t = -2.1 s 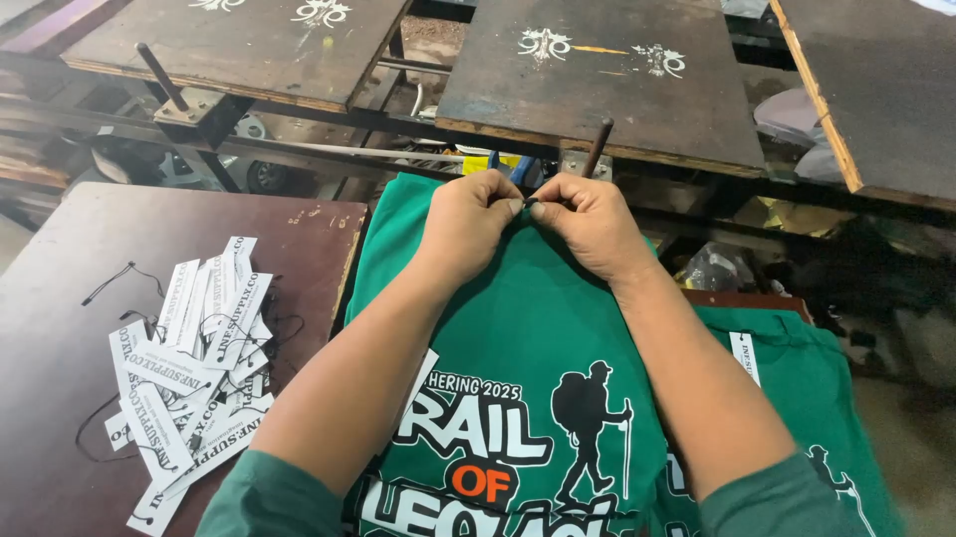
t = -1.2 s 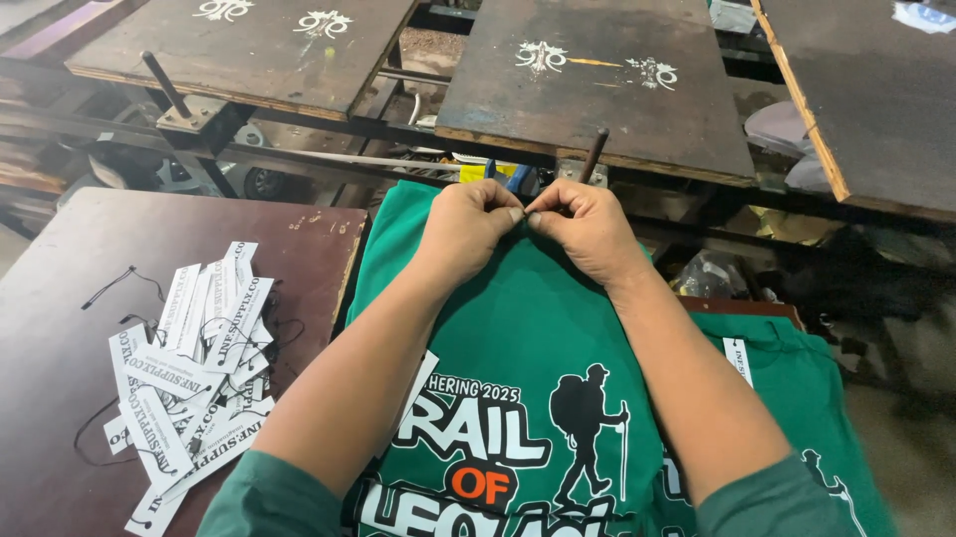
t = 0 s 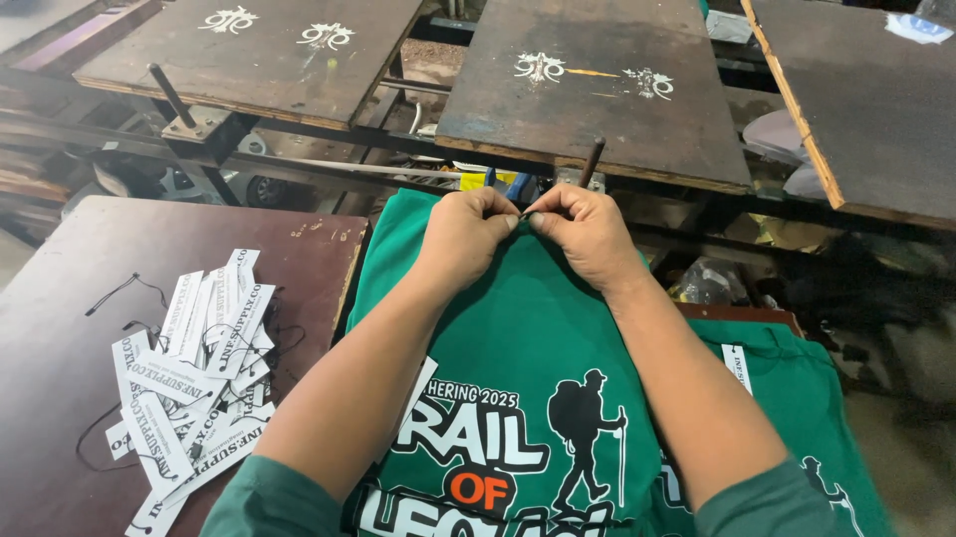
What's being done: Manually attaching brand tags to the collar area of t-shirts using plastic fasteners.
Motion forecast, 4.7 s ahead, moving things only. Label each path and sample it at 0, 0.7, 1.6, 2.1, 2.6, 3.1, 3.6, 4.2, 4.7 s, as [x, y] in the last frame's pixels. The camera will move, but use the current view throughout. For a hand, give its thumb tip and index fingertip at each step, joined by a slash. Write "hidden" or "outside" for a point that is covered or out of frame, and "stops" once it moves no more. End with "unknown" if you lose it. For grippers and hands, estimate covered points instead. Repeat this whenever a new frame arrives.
left hand: [510, 224]/[517, 220] [510, 223]/[516, 220] [509, 221]/[515, 219] [507, 221]/[513, 219] [508, 222]/[514, 221] [508, 220]/[514, 219] [510, 223]/[517, 220] [499, 209]/[505, 208] [500, 207]/[507, 206]

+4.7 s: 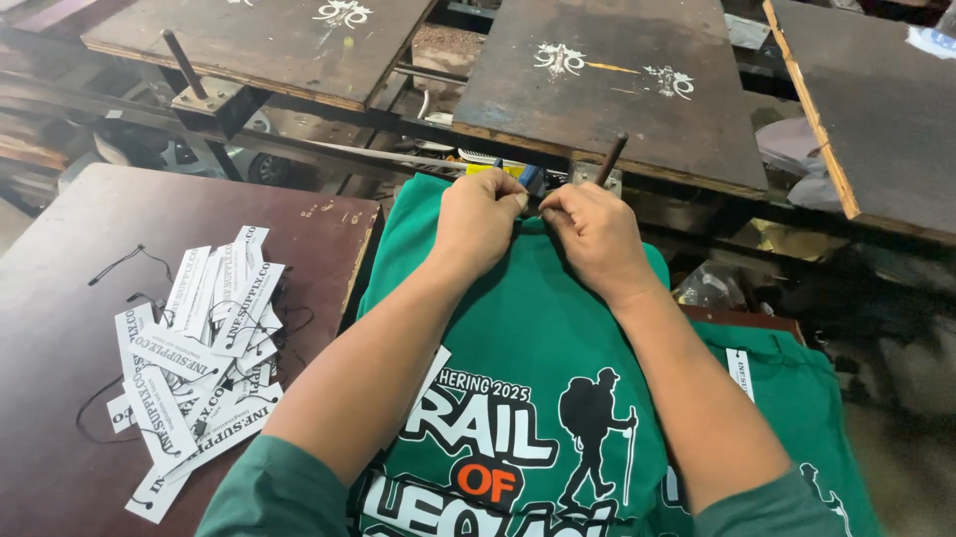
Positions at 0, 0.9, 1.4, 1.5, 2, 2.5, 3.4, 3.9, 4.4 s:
right hand: [545, 211]/[545, 211] [541, 226]/[550, 221] [542, 229]/[542, 214] [538, 230]/[541, 214] [562, 221]/[553, 226] [558, 217]/[549, 218] stops

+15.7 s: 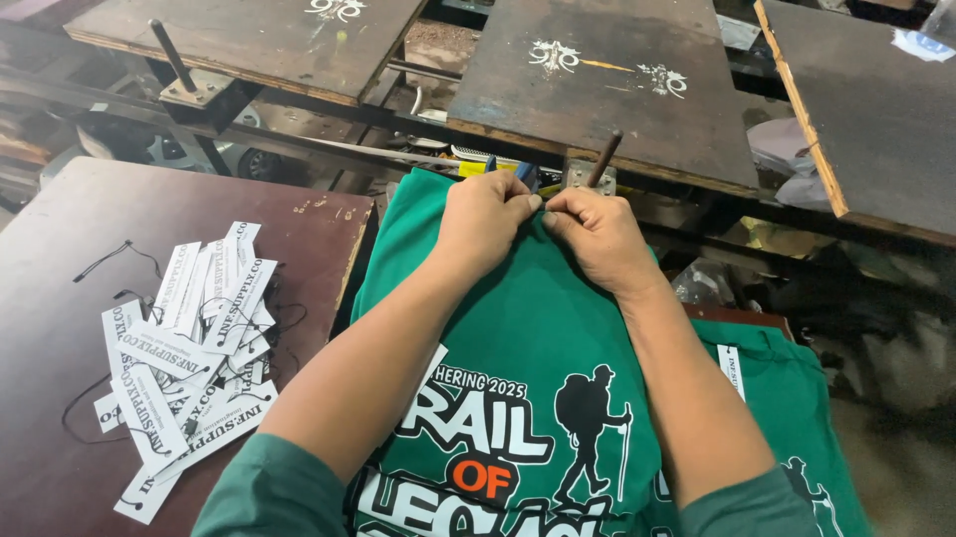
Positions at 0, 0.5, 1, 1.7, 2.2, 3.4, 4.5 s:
left hand: [530, 200]/[529, 203] [531, 201]/[528, 206] [532, 196]/[526, 199] [527, 198]/[530, 205] [527, 198]/[532, 201] [527, 197]/[530, 202] [540, 203]/[550, 201]
right hand: [543, 212]/[540, 218] [661, 193]/[666, 197] [657, 271]/[647, 274] [554, 232]/[548, 206] [551, 216]/[547, 217] stops

